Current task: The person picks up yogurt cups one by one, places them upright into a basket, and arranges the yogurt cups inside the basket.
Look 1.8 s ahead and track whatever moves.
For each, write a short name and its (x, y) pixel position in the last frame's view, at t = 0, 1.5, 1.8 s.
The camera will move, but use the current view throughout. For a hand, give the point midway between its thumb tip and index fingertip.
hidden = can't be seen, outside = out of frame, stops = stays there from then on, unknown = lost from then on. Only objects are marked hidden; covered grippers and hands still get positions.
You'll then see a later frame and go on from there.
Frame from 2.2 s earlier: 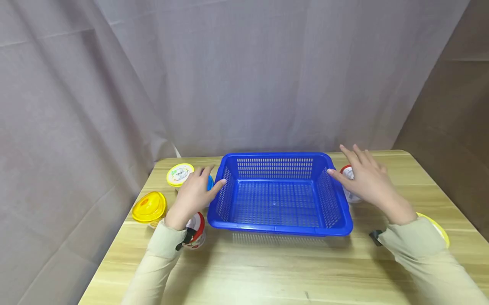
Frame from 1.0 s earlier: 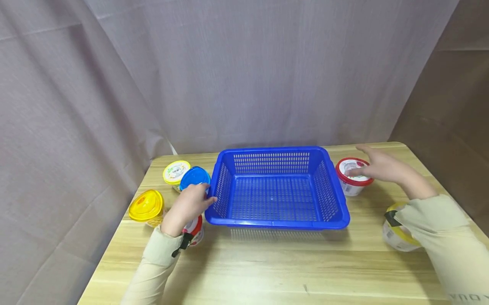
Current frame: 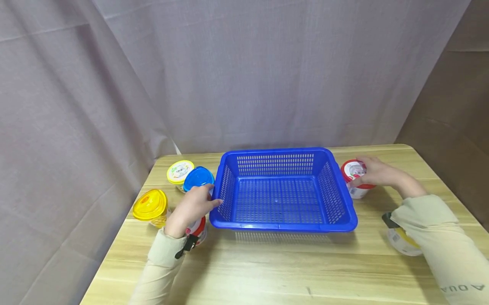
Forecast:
yogurt cup with red-rimmed lid: (356, 178) (347, 138) (325, 137)
right hand: (360, 171) (355, 129) (332, 129)

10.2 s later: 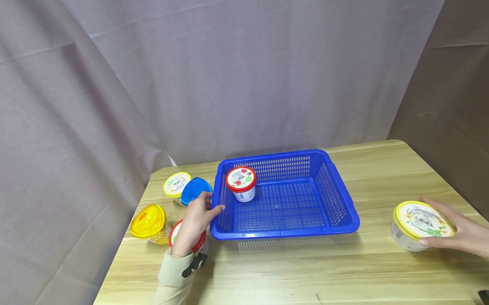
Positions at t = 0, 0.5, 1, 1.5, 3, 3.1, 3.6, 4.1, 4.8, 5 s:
yogurt cup with round yellow-rimmed lid: (420, 225) (421, 226) (424, 218) (413, 193) (319, 169) (313, 170) (293, 176) (277, 186) (261, 197) (259, 200)
right hand: (428, 212) (429, 211) (432, 205) (424, 184) (326, 164) (320, 165) (299, 171) (283, 182) (267, 192) (263, 196)

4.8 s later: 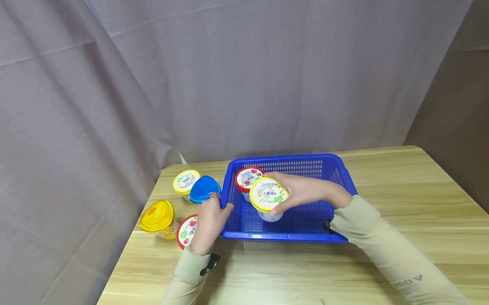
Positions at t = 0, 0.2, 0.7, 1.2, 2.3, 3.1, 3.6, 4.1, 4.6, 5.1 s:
yogurt cup with round yellow-rimmed lid: (269, 198) (266, 202) (259, 209) (255, 211) (250, 213) stops
right hand: (275, 194) (271, 198) (264, 207) (260, 207) (254, 208) (274, 190) (313, 172) (342, 170) (350, 179) (352, 180)

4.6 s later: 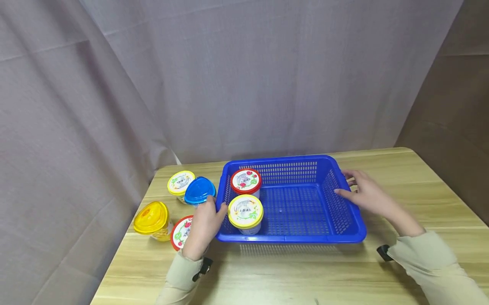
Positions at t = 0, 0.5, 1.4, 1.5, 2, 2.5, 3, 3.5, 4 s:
left hand: (229, 203) (229, 203) (221, 189) (215, 186) (176, 185) (162, 193) (161, 203) (161, 207) (160, 215)

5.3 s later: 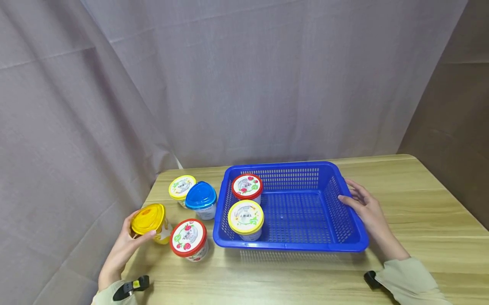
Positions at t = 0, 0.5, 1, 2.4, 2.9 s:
yogurt cup with solid yellow domed lid: (151, 223) (138, 215) (144, 200) (207, 140) (251, 124)
left hand: (156, 219) (142, 212) (147, 196) (212, 136) (256, 120)

